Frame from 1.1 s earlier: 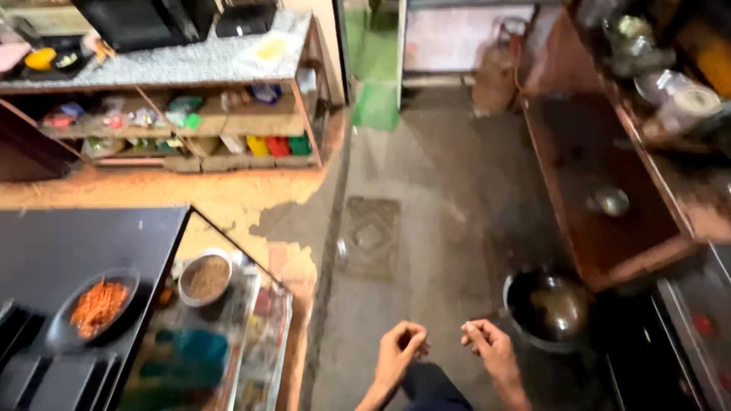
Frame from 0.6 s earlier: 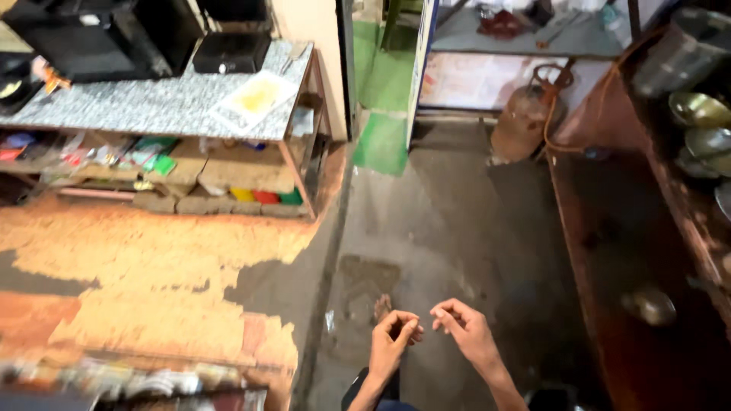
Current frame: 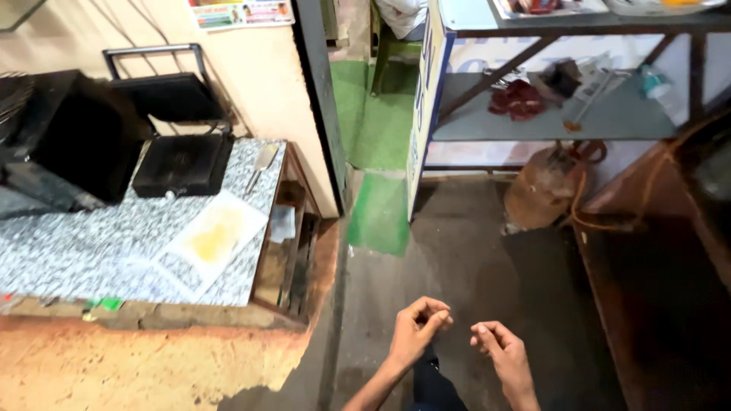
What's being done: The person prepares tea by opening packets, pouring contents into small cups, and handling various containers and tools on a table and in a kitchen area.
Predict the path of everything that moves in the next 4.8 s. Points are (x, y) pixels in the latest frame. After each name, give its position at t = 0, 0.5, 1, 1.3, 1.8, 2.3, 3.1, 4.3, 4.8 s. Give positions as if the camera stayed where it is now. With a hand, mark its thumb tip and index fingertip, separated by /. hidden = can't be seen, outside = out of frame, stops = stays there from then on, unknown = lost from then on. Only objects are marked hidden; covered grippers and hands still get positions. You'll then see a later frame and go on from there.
left hand: (444, 312)/(445, 311) (435, 137)/(433, 133) (446, 63)/(449, 39) (442, 68)/(448, 48) (472, 106)/(481, 90) (497, 289)/(523, 293) outside (473, 128)/(477, 109) (495, 148)/(508, 125)
right hand: (481, 328)/(473, 330) (456, 143)/(451, 147) (458, 94)/(464, 98) (453, 109)/(452, 120) (463, 132)/(470, 131) (431, 365)/(440, 372) outside (492, 189)/(490, 189) (517, 233)/(514, 237)

